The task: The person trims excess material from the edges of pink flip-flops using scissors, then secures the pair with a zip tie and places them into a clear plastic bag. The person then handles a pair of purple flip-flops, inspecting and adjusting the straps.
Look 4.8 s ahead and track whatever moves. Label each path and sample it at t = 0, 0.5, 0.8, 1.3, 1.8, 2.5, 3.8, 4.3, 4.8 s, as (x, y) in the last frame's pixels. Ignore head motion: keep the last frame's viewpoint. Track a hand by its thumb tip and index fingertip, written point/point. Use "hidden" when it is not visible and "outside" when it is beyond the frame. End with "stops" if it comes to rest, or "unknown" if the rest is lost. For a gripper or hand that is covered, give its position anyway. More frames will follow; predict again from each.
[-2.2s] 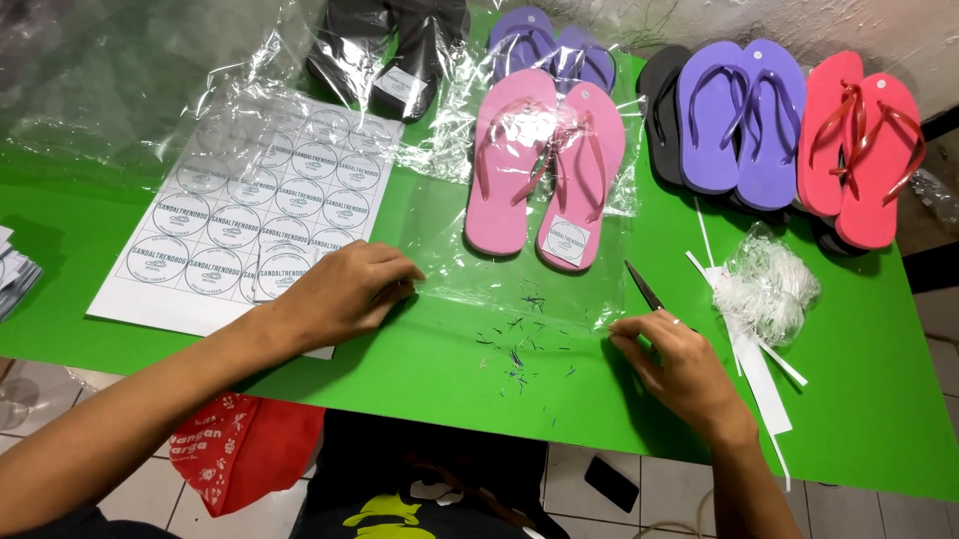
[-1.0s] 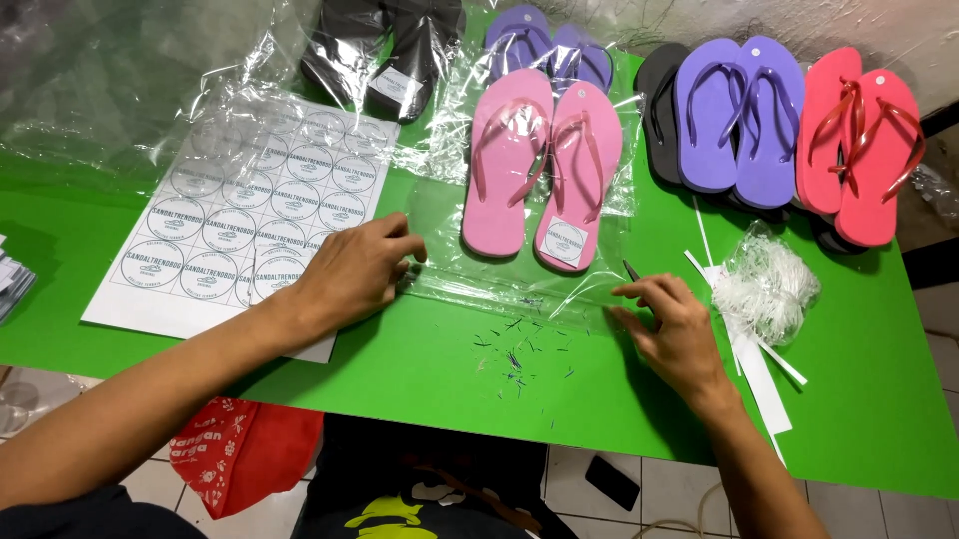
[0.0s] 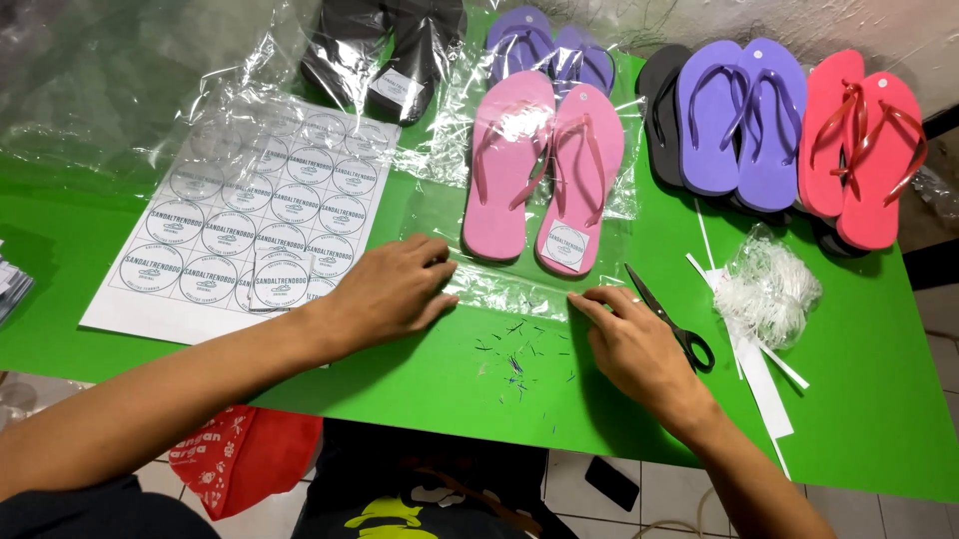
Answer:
pink flip-flops in clear plastic bag: (539, 177) (537, 180) (543, 183) (539, 177) (568, 77) (565, 62) stops
purple flip-flop: (710, 117) (710, 117) (710, 117) (710, 117) (710, 117) (710, 117) (708, 133) (682, 148) (602, 251)
purple flip-flop with size sticker: (770, 124) (770, 124) (770, 124) (770, 124) (770, 124) (770, 124) (770, 134) (739, 141) (668, 239)
left hand: (450, 299)/(446, 275) (417, 284)/(406, 271) (447, 199)/(453, 166) (438, 175)/(457, 140) (460, 63)/(479, 12) (489, 81)/(488, 11) (540, 281)/(527, 213) (534, 278)/(515, 210) (562, 325)/(546, 243)
right hand: (600, 329)/(574, 303) (640, 323)/(614, 307) (627, 246)/(638, 220) (633, 228)/(619, 195) (670, 113)/(662, 76) (636, 99)/(636, 71) (748, 123)/(773, 116) (727, 133)/(742, 136) (644, 239)/(663, 237)

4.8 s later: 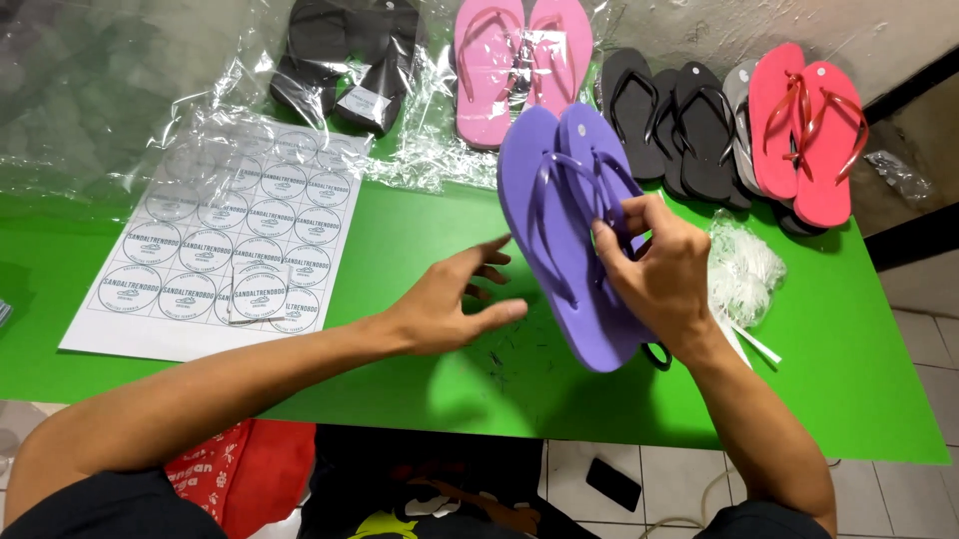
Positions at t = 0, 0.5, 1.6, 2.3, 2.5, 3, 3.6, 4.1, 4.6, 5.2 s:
purple flip-flop: (557, 237) (424, 221) (445, 234) (433, 186) (444, 200) (443, 196) (476, 226) (479, 236) (446, 257) (444, 262)
purple flip-flop with size sticker: (610, 217) (552, 289) (459, 264) stops
left hand: (526, 310)/(509, 236) (391, 171)/(409, 184) (429, 195)/(455, 199) (406, 167)/(432, 158) (410, 176)/(434, 172) (411, 180)/(456, 181) (468, 280)/(482, 268) (461, 305)/(486, 272) (468, 294)/(472, 271) (448, 248)/(469, 278)
right hand: (600, 225)/(617, 222) (554, 261)/(565, 266) (506, 291)/(459, 254) (454, 355)/(434, 320) (427, 368)/(412, 285) (452, 330)/(422, 319) (455, 347)/(428, 289) (419, 352)/(384, 270) (486, 286)/(465, 180) (521, 275)/(509, 175)

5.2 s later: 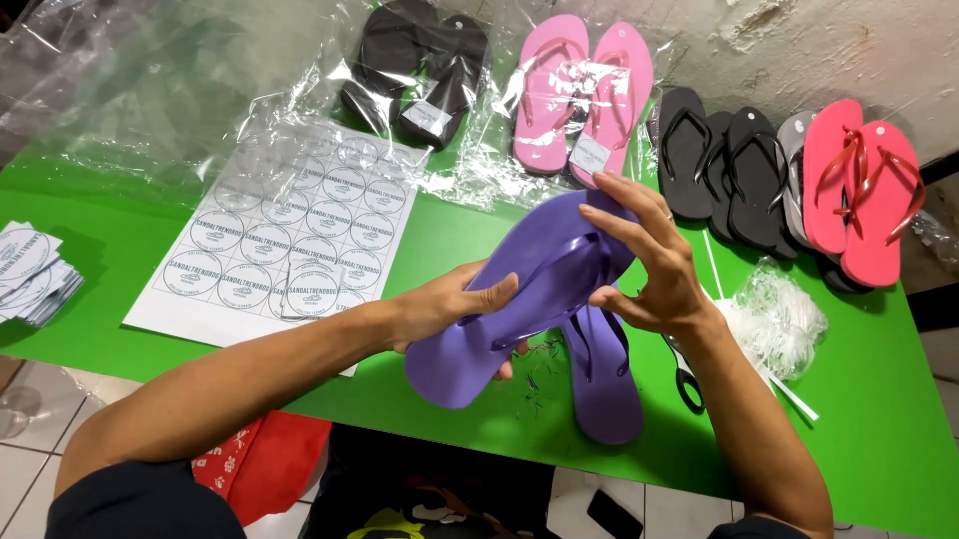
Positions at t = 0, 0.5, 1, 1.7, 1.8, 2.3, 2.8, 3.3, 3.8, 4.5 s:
purple flip-flop: (524, 292) (516, 309) (490, 239) (478, 215) (484, 219) (511, 233) (506, 284) (488, 287) (479, 284) (484, 296)
purple flip-flop with size sticker: (599, 347) (599, 347) (599, 347) (599, 347) (599, 347) (599, 347) (599, 347) (599, 347) (607, 317) (589, 310)
left hand: (520, 275)/(531, 305) (548, 339)/(516, 301) (501, 218)/(487, 219) (480, 211)/(474, 191) (485, 214)/(469, 211) (512, 245)/(508, 238) (526, 320)/(537, 284) (501, 243)/(498, 253) (482, 271)/(463, 222) (527, 286)/(507, 241)
right hand: (586, 309)/(581, 209) (530, 295)/(577, 244) (494, 354)/(487, 297) (499, 381)/(483, 381) (488, 388)/(494, 361) (499, 368)/(471, 335) (556, 338)/(530, 251) (573, 283)/(584, 222) (603, 269)/(590, 249) (610, 263)/(592, 244)

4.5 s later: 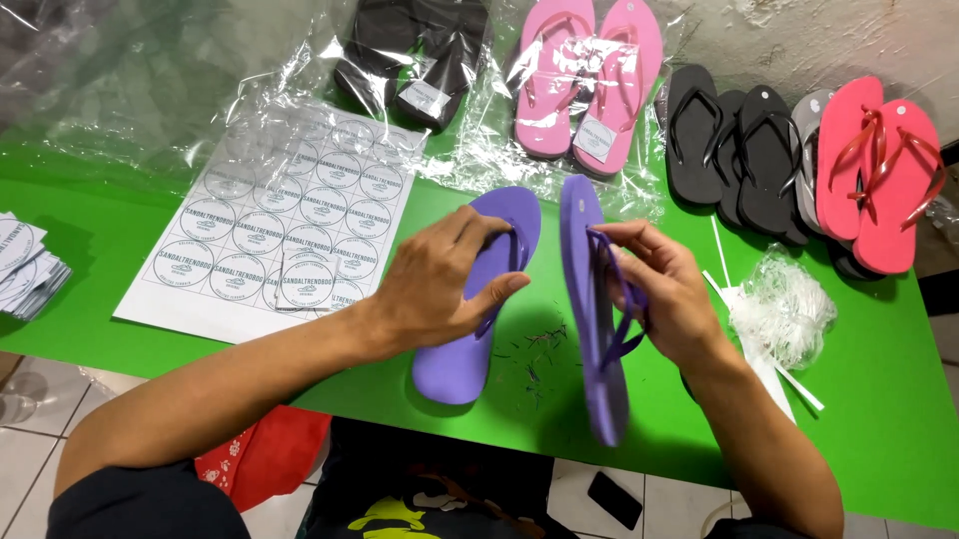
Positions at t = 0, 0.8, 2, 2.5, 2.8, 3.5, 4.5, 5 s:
purple flip-flop: (482, 292) (478, 272) stops
purple flip-flop with size sticker: (593, 307) (544, 332) (510, 376) (520, 394) (524, 392) (515, 359) (488, 214) (505, 231)
left hand: (528, 279)/(508, 231) (530, 268)/(545, 253) (543, 297)/(545, 302) (548, 329)/(548, 330) (551, 328)/(548, 332) (532, 280)/(541, 287) (428, 149)/(439, 153) (474, 184)/(479, 187)
right hand: (616, 253)/(597, 233) (584, 299)/(560, 265) (592, 373)/(536, 277) (562, 294)/(566, 272) (583, 253)/(562, 288) (573, 307)/(585, 206) (551, 381)/(541, 378) (538, 340)/(561, 340)

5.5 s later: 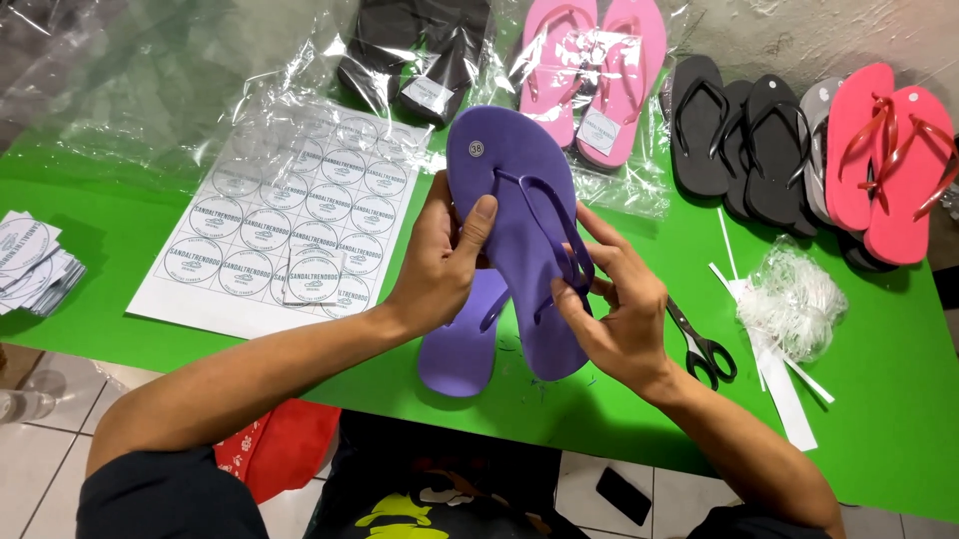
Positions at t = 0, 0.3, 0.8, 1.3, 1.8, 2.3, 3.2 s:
purple flip-flop: (468, 311) (468, 311) (468, 311) (468, 311) (482, 285) (480, 262) (480, 262)
purple flip-flop with size sticker: (524, 237) (547, 210) (534, 181) (528, 175) (630, 226) (620, 250) (514, 225)
left hand: (484, 200)/(493, 187) (558, 288)/(546, 235) (523, 234)/(532, 220) (518, 234)/(515, 231) (492, 251)/(491, 200) (573, 325)/(538, 203) (478, 261)/(531, 246)
right hand: (559, 277)/(562, 251) (573, 259)/(576, 246) (528, 296)/(585, 223) (559, 277)/(613, 202) (621, 310)/(649, 230) (590, 340)/(644, 257) (700, 348)/(711, 322)

